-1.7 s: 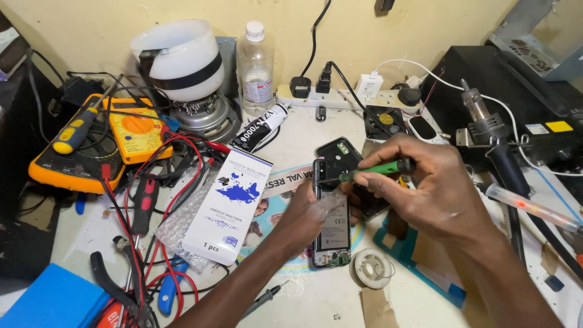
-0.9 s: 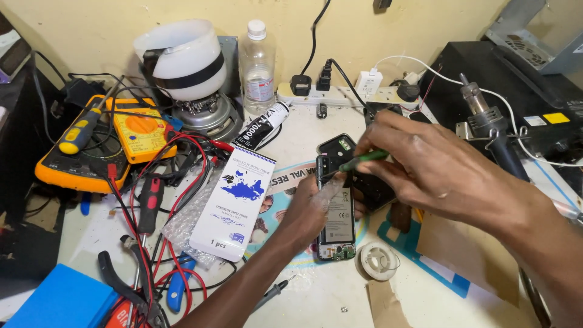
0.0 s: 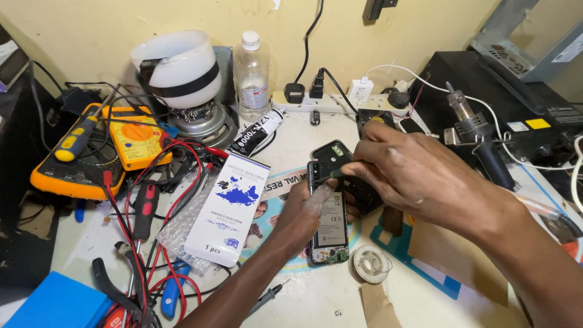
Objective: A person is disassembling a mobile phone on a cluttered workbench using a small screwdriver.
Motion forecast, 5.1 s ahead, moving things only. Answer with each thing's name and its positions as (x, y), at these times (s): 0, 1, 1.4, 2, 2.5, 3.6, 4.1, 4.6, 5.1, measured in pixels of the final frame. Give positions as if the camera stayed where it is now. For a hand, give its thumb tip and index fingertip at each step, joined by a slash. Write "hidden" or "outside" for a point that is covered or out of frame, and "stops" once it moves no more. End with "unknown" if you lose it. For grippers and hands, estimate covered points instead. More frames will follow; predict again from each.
small green screwdriver: (351, 169) (417, 194) (418, 204) (423, 200) (410, 205) (412, 209) (414, 204) (396, 175) (376, 169)
left hand: (337, 176)/(350, 198) (337, 179)/(346, 173) (339, 183)/(344, 174) (353, 204)/(352, 185) (356, 206)/(355, 189) (355, 198)/(352, 185) (351, 192)/(351, 182) (338, 177)/(344, 157) (338, 177)/(344, 156)
right hand: (347, 171)/(363, 170) (414, 185)/(416, 188) (409, 196)/(411, 201) (432, 191)/(433, 198) (420, 196)/(421, 200) (415, 203)/(417, 208) (417, 201)/(416, 202) (388, 175)/(395, 168) (369, 168)/(376, 162)

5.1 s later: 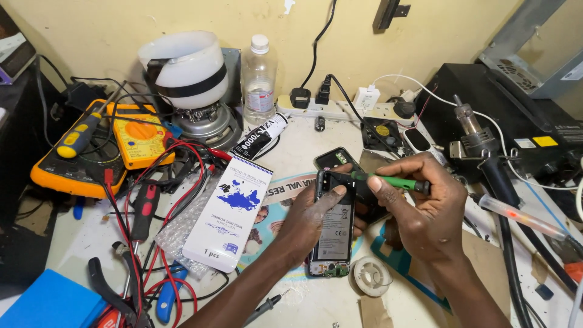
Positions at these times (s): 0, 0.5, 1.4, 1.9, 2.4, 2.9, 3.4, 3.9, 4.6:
opened smartphone with exposed battery: (333, 225) (332, 224) (333, 226) (335, 227) (335, 228) (329, 220) (322, 215) stops
small green screwdriver: (383, 180) (381, 179) (365, 152) (364, 156) (361, 158) (397, 162) (405, 200) (418, 198) (415, 213)
left hand: (343, 186)/(349, 165) (343, 188)/(349, 163) (344, 189)/(344, 169) (345, 188)/(344, 169) (345, 190)/(346, 173) (345, 188)/(347, 188) (349, 198)/(346, 176) (345, 198)/(341, 177) (337, 186)/(340, 175)
right hand: (375, 178)/(383, 173) (370, 177)/(379, 172) (349, 149)/(386, 153) (350, 158)/(372, 153) (349, 158)/(375, 158) (397, 167)/(392, 159) (406, 199)/(401, 189) (421, 196)/(417, 188) (416, 211)/(413, 203)

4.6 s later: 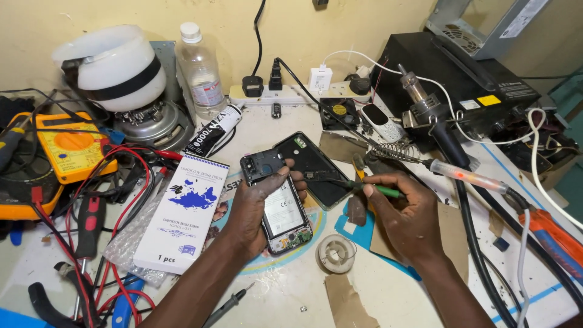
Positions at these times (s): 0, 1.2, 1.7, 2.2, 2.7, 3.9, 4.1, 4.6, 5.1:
small green screwdriver: (369, 188) (316, 179) (337, 178) (390, 162) (369, 167) (363, 168) (361, 169) (361, 170) (353, 173)
left hand: (288, 172)/(294, 161) (267, 156)/(304, 169) (264, 155)/(304, 167) (273, 163)/(298, 168) (287, 168)/(302, 166) (305, 192)/(308, 168) (305, 187)/(308, 166) (300, 184)/(303, 164) (291, 179)/(295, 162)
right hand: (370, 185)/(366, 178) (323, 181)/(318, 172) (339, 178)/(336, 176) (370, 159)/(351, 172) (354, 157)/(354, 170) (365, 157)/(361, 160) (362, 157)/(359, 160) (359, 159)/(360, 162) (346, 168)/(350, 162)

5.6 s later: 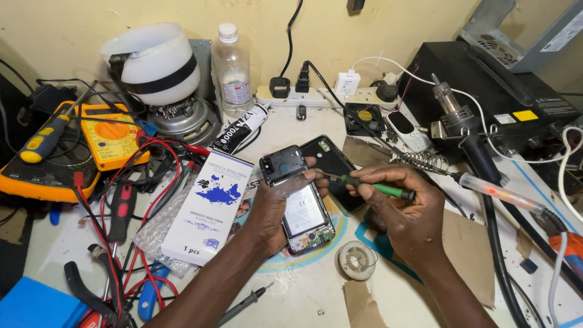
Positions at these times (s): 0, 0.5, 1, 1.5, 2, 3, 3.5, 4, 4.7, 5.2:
opened smartphone with exposed battery: (297, 200) (307, 207) (309, 210) (310, 210) (307, 211) (308, 213) (307, 210) stops
small green screwdriver: (369, 186) (390, 172) (388, 174) (376, 162) (358, 156) (366, 154) (404, 185) (404, 193) (398, 191) (394, 194)
left hand: (314, 177)/(314, 160) (329, 192)/(335, 171) (328, 200)/(335, 184) (332, 206)/(339, 192) (334, 210)/(334, 191) (334, 214)/(333, 192) (331, 204)/(337, 177) (331, 199)/(337, 174) stops
right hand: (365, 185)/(369, 177) (384, 169)/(398, 165) (382, 167)/(396, 166) (374, 167)/(376, 153) (353, 148)/(382, 154) (356, 163)/(356, 150) (394, 184)/(395, 176) (395, 187)/(389, 184) (401, 189)/(402, 183) (392, 194)/(392, 187)

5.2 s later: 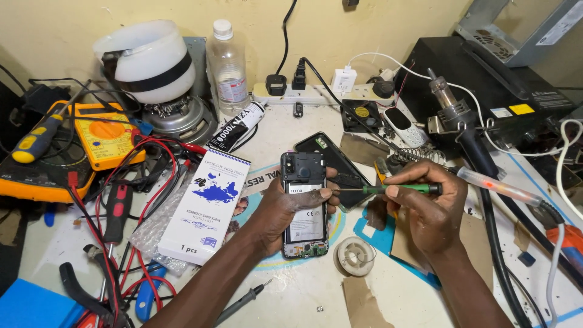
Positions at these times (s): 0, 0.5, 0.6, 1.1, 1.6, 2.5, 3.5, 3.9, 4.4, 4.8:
small green screwdriver: (392, 190) (393, 189) (392, 189) (393, 190) (392, 193) (378, 181) (374, 172) (378, 173) (373, 173) (372, 173)
left hand: (332, 194)/(334, 171) (334, 196)/(335, 174) (334, 195)/(336, 173) (332, 192)/(335, 172) (331, 195)/(332, 173) (337, 203)/(339, 183) (332, 195)/(334, 177) stops
right hand: (390, 189)/(390, 182) (391, 189)/(393, 182) (391, 189)/(392, 182) (388, 190)/(390, 184) (387, 191)/(391, 184) (376, 177)/(378, 169) (366, 172)/(367, 163) (372, 171)/(377, 163) stops

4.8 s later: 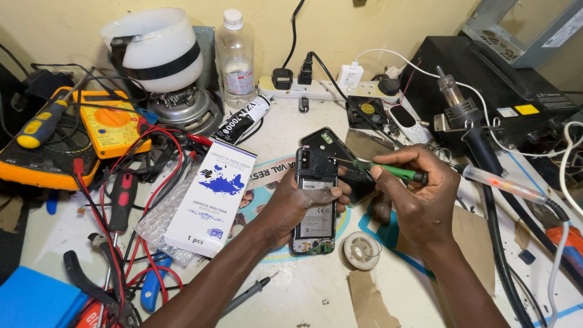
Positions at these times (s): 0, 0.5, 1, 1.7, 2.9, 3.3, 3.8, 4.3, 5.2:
opened smartphone with exposed battery: (315, 202) (315, 201) (318, 203) (320, 205) (318, 200) (310, 195) (307, 185) stops
small green screwdriver: (381, 169) (376, 150) (366, 146) (363, 139) (375, 141) (368, 147) (360, 173) (380, 163) (367, 180)
left hand: (341, 193)/(344, 174) (341, 195)/(341, 172) (343, 198)/(341, 174) (341, 204)/(346, 175) (336, 192)/(341, 170) (323, 176)/(338, 173) (321, 179)/(329, 162) (326, 168)/(333, 159) (336, 179)/(331, 161)
right hand: (379, 166)/(383, 159) (372, 156)/(374, 146) (356, 137)/(394, 153) (358, 150)/(358, 136) (377, 130)/(368, 134) (376, 163)/(370, 142) (358, 179)/(358, 168) (356, 172)/(358, 158) (352, 180)/(344, 169)

